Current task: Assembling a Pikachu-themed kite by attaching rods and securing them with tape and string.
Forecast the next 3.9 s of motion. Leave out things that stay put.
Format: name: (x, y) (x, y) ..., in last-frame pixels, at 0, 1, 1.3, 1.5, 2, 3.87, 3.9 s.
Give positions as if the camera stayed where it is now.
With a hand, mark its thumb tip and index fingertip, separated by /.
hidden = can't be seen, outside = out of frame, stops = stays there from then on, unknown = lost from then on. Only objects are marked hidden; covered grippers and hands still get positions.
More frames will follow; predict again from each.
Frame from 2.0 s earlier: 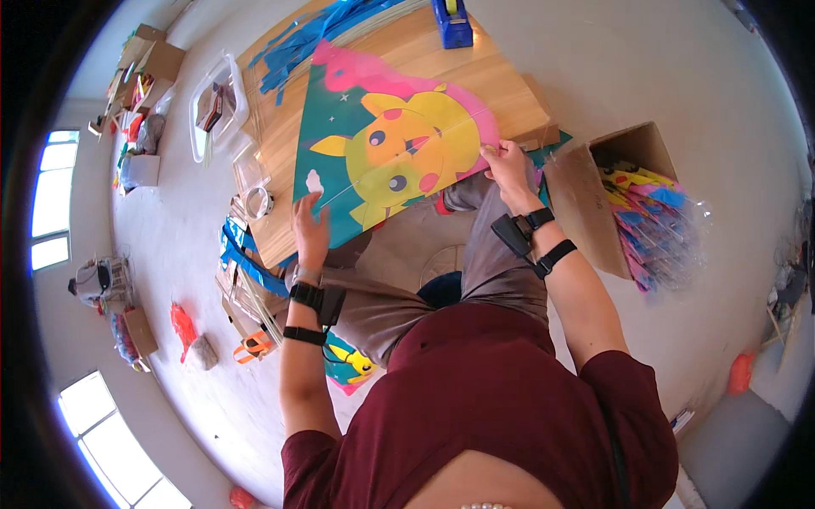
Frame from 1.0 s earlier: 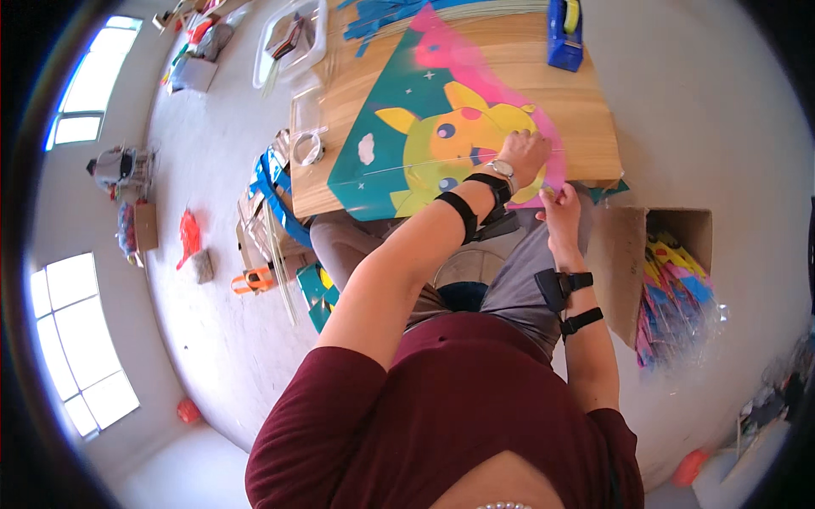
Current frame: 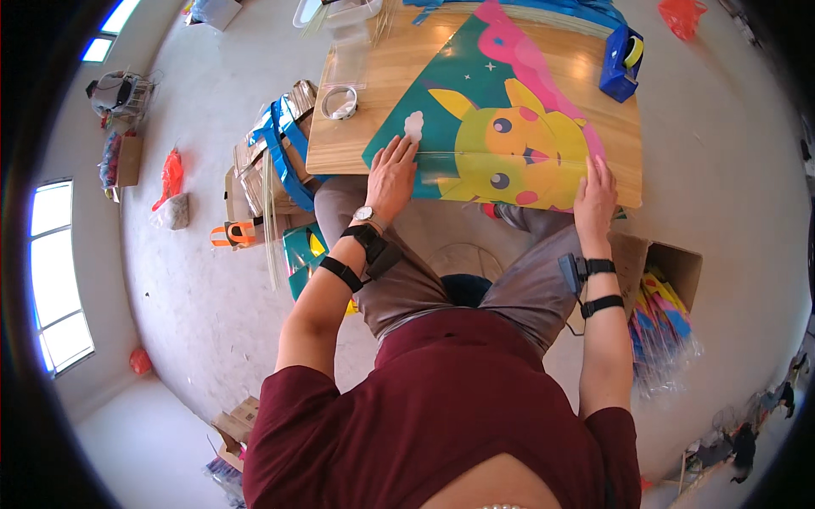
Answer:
Pikachu kite: (492, 132) (490, 133) (492, 132) (491, 132) (489, 131) (475, 130) (475, 130)
left hand: (413, 165)/(415, 142) (426, 149)/(430, 148) (429, 143)/(432, 141) (428, 142)/(428, 140) (401, 149)/(401, 143) (384, 172)/(378, 157) (384, 172)/(378, 157)
right hand: (584, 180)/(594, 157) (580, 169)/(582, 154) (581, 169)/(582, 154) (580, 170)/(581, 155) (564, 157)/(560, 151) stops

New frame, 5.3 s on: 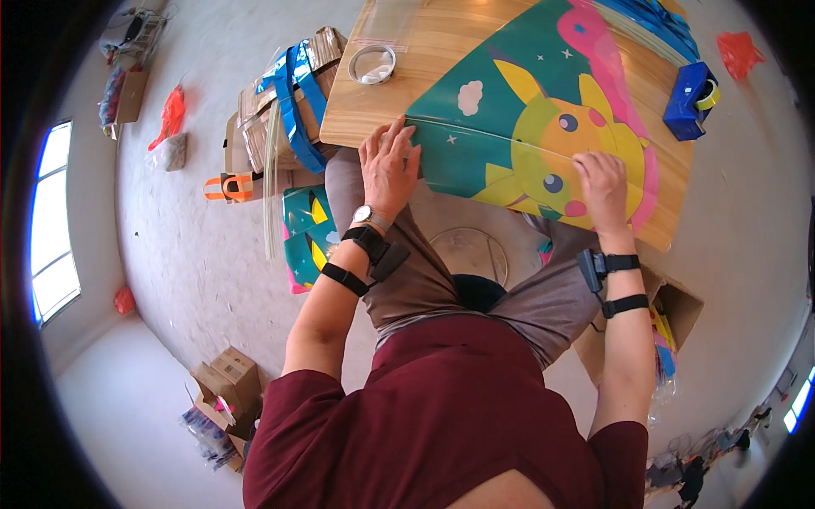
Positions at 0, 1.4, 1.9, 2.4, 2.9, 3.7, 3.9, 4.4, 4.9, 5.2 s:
left hand: (416, 149)/(412, 128) (415, 150)/(411, 130) (413, 148)/(410, 128) (414, 148)/(409, 128) (411, 146)/(408, 123) (395, 142)/(389, 112) (394, 143)/(385, 113) (394, 148)/(388, 117) stops
right hand: (581, 165)/(582, 159) (555, 168)/(562, 153) (614, 190)/(630, 179) (612, 193)/(627, 180) (612, 193)/(627, 180) (615, 192)/(632, 180) (621, 194)/(640, 183) (610, 191)/(629, 180) stops

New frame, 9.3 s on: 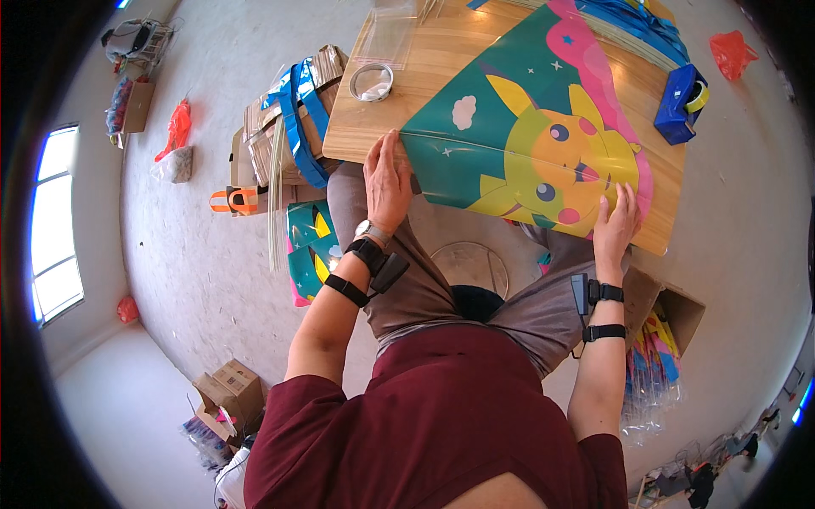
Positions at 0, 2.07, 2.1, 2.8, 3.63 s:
Pikachu kite: (536, 137) (683, 278) stops
long clear plastic sleeve: hidden (690, 271) (693, 276) (720, 364) (710, 398)
left hand: (401, 167)/(395, 132) (551, 237)/(578, 204) (570, 245)/(598, 214) (739, 343)/(733, 335) (737, 388)/(743, 368)

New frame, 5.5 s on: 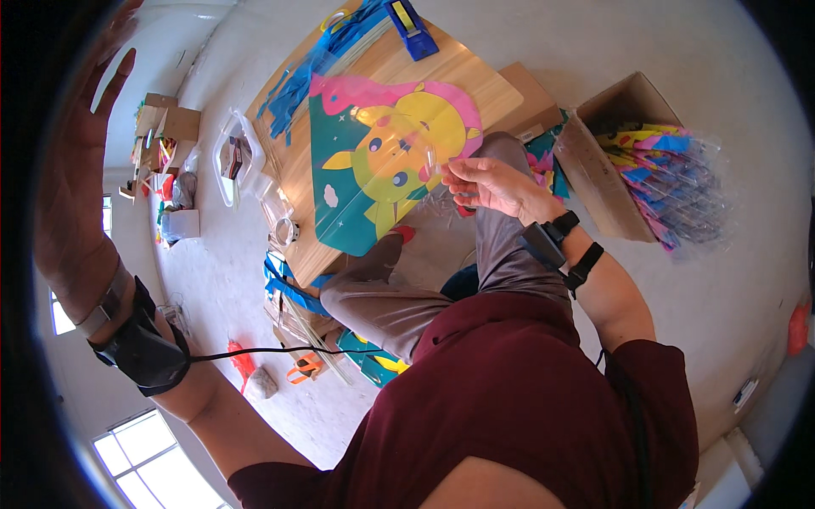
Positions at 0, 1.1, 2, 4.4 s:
long clear plastic sleeve: (299, 83) (286, 98) (291, 131) (218, 191)
right hand: (456, 164)/(443, 173) (435, 166)/(429, 172) (464, 194)/(450, 186) (398, 178)/(408, 208)

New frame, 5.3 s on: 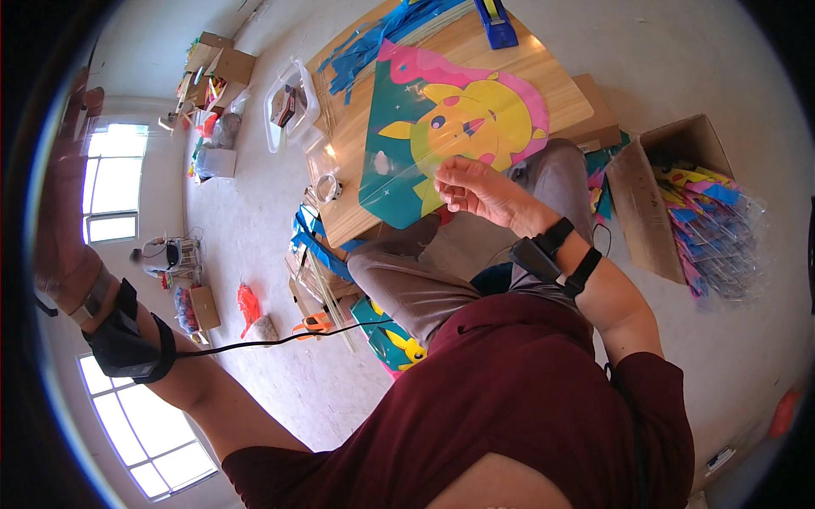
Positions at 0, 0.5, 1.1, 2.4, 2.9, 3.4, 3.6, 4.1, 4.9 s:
long clear plastic sleeve: (261, 153) (276, 115) (321, 123) (316, 124) (318, 103) (317, 105) (318, 100) (317, 103) (302, 162)
right hand: (444, 173)/(443, 180) (459, 149)/(462, 148) (495, 151)/(498, 152) (496, 151)/(489, 137) (497, 119)/(505, 109) (505, 102)/(519, 88) (517, 92)/(533, 74) (517, 89)/(523, 59) (499, 174)/(500, 166)

